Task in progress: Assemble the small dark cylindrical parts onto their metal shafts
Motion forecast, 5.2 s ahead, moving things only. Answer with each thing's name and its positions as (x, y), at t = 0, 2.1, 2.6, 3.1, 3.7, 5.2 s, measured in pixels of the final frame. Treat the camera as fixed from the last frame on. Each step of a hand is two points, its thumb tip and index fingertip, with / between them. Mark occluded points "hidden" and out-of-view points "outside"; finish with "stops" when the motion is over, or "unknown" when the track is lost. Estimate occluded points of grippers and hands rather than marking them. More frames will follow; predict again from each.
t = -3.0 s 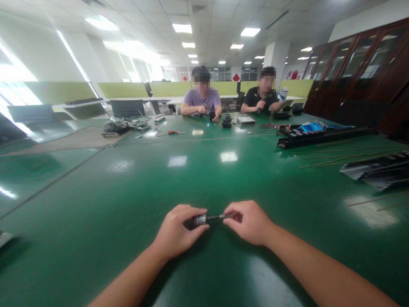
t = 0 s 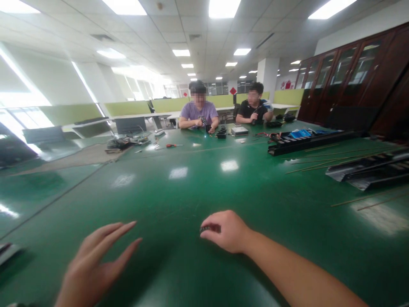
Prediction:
dark cylindrical part with metal shaft: hidden hidden hidden (123, 229) (198, 224) (204, 226)
right hand: (201, 236)/(200, 231) (201, 235)/(202, 238) (201, 237)/(202, 239) (203, 235)/(204, 235) (218, 223)/(210, 206) (217, 229)/(209, 222)

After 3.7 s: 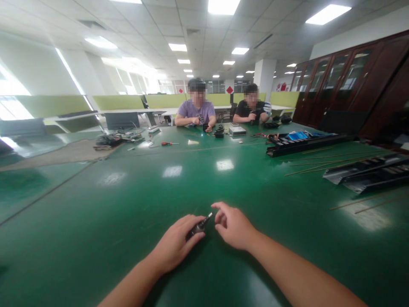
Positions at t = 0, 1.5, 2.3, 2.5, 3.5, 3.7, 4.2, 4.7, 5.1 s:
dark cylindrical part with metal shaft: (198, 229) (205, 230) (205, 230) (205, 229) (205, 232) stops
left hand: (202, 235)/(206, 222) (206, 237)/(209, 228) (206, 238)/(209, 225) (206, 235)/(207, 228) stops
right hand: (219, 227)/(211, 209) (218, 233)/(210, 226) (216, 234)/(210, 231) (215, 233)/(210, 230) (214, 234)/(210, 233) stops

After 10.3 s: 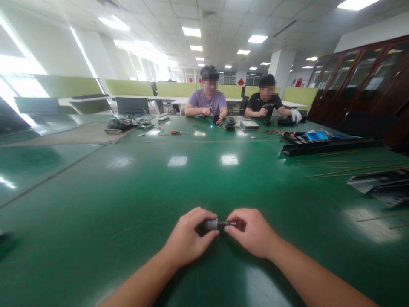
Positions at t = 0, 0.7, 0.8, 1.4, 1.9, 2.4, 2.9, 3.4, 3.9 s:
dark cylindrical part with metal shaft: (212, 224) (211, 224) (211, 224) (210, 223) (209, 221) (208, 221) stops
small dark coil spring: (229, 223) (230, 223) (230, 223) (231, 222) (232, 221) (233, 221) (235, 220) stops
left hand: (214, 230)/(216, 221) (214, 229)/(216, 220) (213, 229)/(215, 220) (212, 228)/(215, 219) (211, 228)/(213, 218) (211, 227)/(212, 218) (211, 227)/(212, 217) (210, 226)/(211, 217) (210, 224)/(210, 214)

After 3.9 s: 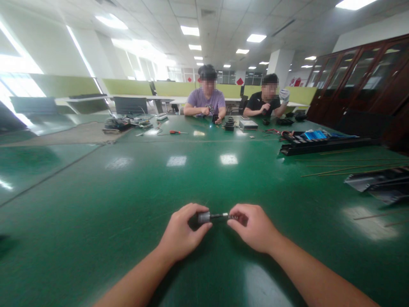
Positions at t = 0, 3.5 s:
right hand: (230, 222)/(230, 223) (228, 275)/(213, 253)

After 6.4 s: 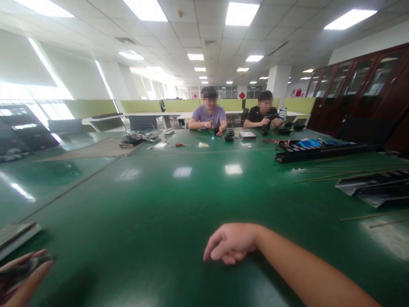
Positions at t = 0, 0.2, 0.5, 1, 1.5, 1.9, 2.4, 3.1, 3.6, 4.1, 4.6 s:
dark cylindrical part with metal shaft: hidden (109, 216) (202, 204) (206, 228) (209, 228) (210, 227) stops
right hand: (212, 261)/(204, 261) (216, 260)/(205, 262) (218, 230)/(216, 224) (223, 233)/(216, 217) (222, 235)/(216, 227) (222, 235)/(216, 228) (222, 233)/(216, 227) (220, 232)/(218, 230) stops

